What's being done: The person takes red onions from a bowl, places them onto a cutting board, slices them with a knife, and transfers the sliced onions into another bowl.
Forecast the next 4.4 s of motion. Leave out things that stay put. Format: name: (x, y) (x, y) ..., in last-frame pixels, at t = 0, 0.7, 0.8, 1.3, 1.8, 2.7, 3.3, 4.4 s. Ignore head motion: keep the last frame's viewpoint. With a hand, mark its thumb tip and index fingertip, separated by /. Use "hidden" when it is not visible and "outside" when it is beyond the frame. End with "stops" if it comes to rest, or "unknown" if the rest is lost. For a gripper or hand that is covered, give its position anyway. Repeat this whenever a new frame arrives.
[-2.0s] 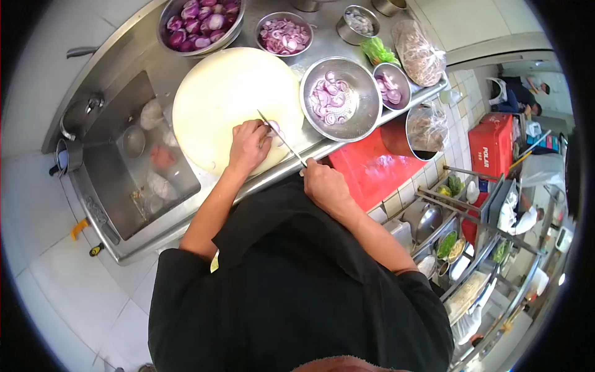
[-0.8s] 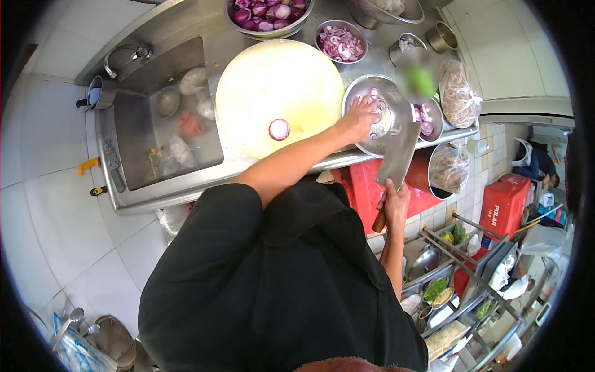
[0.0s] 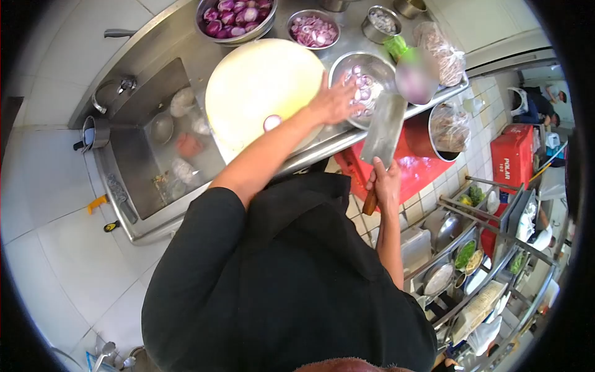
cleaver with wooden handle: (381, 144) (322, 140) (319, 134) (314, 129) (312, 140) (309, 132) (306, 131) (301, 134)
cut red onion piece: (272, 124) (287, 119) (288, 119) (289, 118) (288, 118) (287, 117) (286, 117) (283, 114)
left hand: (360, 109)/(356, 84) (288, 128)/(288, 111) (287, 127)/(288, 112) (285, 127)/(287, 117) (282, 125)/(286, 115) (280, 122)/(283, 117) (278, 122)/(280, 117) (274, 119)/(276, 116)
right hand: (376, 156)/(374, 164) (324, 153)/(325, 156) (321, 146)/(322, 151) (315, 140)/(318, 146) (313, 155)/(314, 156) (309, 145)/(311, 149) (306, 144)/(309, 147) (304, 147)/(307, 152)

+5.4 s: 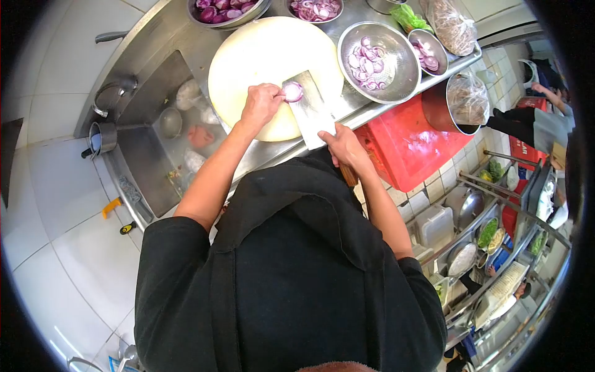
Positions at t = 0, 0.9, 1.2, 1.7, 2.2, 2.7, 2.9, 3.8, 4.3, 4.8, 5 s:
cleaver with wooden handle: (314, 119) (310, 128) (312, 126) (366, 118) (349, 96) (353, 101) (382, 103) (375, 106) (448, 109) (441, 89) (440, 88)
cut red onion piece: (291, 92) (287, 99) (286, 98) (338, 76) (386, 60) (423, 51) stops
left hand: (282, 97)/(282, 95) (281, 107)/(276, 105) (294, 109)/(282, 97) (328, 79)/(324, 68) (312, 88)/(307, 72) (340, 81)/(327, 60) (374, 77)/(365, 55) (356, 73)/(350, 53) (418, 57)/(418, 43) (314, 68)/(310, 66) (328, 63)/(322, 58)
right hand: (320, 133)/(326, 138) (318, 141)/(328, 141) (326, 142)/(337, 140) (375, 138)/(385, 140) (364, 117)/(371, 119) (358, 115)/(360, 120) (385, 118)/(384, 122) (382, 116)/(379, 119) (447, 122)/(444, 126) (443, 103)/(440, 105) (443, 102)/(440, 104)

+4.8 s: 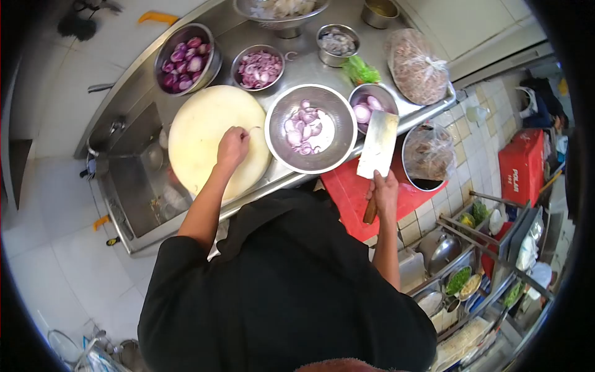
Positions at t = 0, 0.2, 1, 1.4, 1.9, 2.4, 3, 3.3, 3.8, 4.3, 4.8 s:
cleaver with wooden handle: (377, 154) (375, 153) (384, 175) (384, 182) (379, 172) (289, 158) (269, 162) (268, 159) stops
cut red onion piece: (361, 113) (361, 113) (378, 106) (378, 102) (375, 101) stops
left hand: (247, 138)/(244, 135) (256, 135)/(252, 130) (371, 112)/(373, 104) (375, 106)/(374, 99) (376, 104)/(378, 92) (189, 69)/(186, 64) (203, 66)/(203, 58) (181, 70)/(183, 59) (197, 75)/(201, 68) (175, 76)/(175, 69) (204, 61)/(205, 64)
right hand: (376, 170)/(373, 172) (375, 169)/(373, 171) (379, 189)/(376, 191) (378, 197)/(376, 197) (373, 190)/(372, 191) (296, 179)/(304, 181) (274, 180)/(287, 181) (274, 176)/(286, 176) stops

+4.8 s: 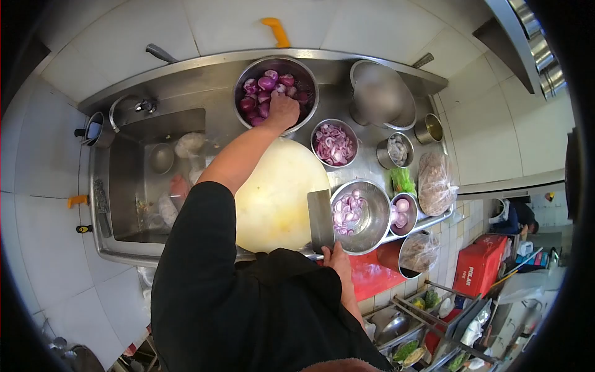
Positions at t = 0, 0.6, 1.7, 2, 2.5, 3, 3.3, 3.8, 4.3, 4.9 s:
cleaver with wooden handle: (322, 229) (321, 229) (312, 233) (309, 235) (305, 243) (305, 247) (303, 243) (302, 231) (317, 237) (327, 250)
left hand: (292, 109)/(290, 111) (289, 118)/(281, 110) (298, 231)/(297, 216) (292, 232)/(295, 224) (292, 233)/(297, 225) (293, 233)/(299, 226) (292, 232)/(298, 225) (290, 232)/(293, 225) (296, 229)/(297, 219) (321, 222)/(324, 209)
right hand: (323, 247)/(332, 249) (324, 248)/(333, 249) (315, 256)/(321, 253) (316, 261)/(318, 258) (316, 273)/(317, 269) (317, 280)/(320, 272) (317, 275)/(318, 269) (313, 260)/(312, 257) (324, 263)/(325, 261) (325, 266)/(323, 267)

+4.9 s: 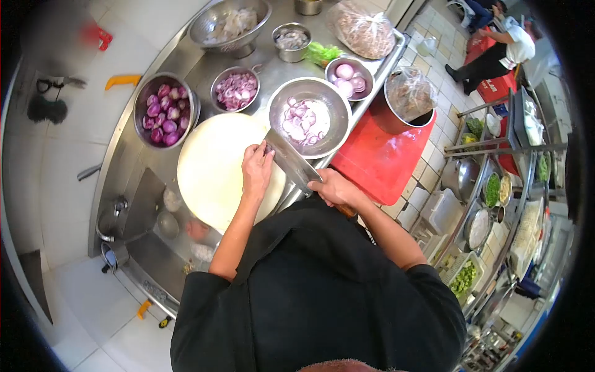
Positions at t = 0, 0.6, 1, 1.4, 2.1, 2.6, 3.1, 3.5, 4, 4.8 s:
cleaver with wooden handle: (299, 169) (338, 154) (305, 175) (281, 181) (276, 180) (272, 186) (271, 186) (271, 185) (265, 179) (270, 188)
small dark red onion: hidden hidden (250, 190) (253, 179) stops
left hand: (272, 153)/(265, 141) (312, 140)/(312, 121) (251, 191)/(242, 174) (261, 185)/(248, 173) (255, 183)/(248, 176) stops
right hand: (310, 184)/(312, 186) (349, 178)/(351, 162) (327, 194)/(329, 183) (302, 195)/(303, 185) (299, 197)/(302, 191) (305, 204)/(304, 199) (305, 204)/(303, 199) (304, 204)/(304, 200) (294, 195)/(295, 193) (305, 208)/(304, 205)

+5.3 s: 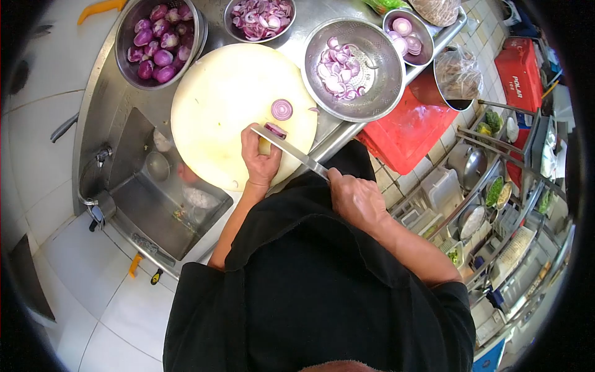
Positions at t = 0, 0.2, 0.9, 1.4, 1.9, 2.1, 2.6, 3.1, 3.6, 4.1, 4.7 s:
cleaver with wooden handle: (297, 154) (295, 153) (292, 140) (290, 141) (298, 156) (298, 157) (294, 155) (290, 150) (293, 137) (299, 150) (309, 153)
small dark red onion: (272, 135) (272, 134) (274, 131) (273, 132) (273, 134) (272, 134) (271, 134) (271, 134) (269, 136) (262, 143) (262, 143)
left hand: (277, 141)/(268, 130) (275, 141)/(267, 129) (273, 139)/(266, 133) (273, 140)/(268, 136) (273, 142)/(269, 137) (273, 143)/(269, 136) (270, 142)/(265, 133) (271, 142)/(266, 135) (262, 149)/(257, 142) (271, 137)/(257, 131) (281, 126)/(275, 103)
right hand: (338, 187)/(338, 183) (336, 185)/(336, 180) (326, 164)/(325, 159) (323, 166)/(323, 161) (340, 188)/(338, 182) (339, 189)/(338, 184) (334, 186)/(333, 182) (327, 180)/(328, 176) (318, 157)/(323, 152) (331, 166)/(328, 157) (347, 169)/(342, 160)

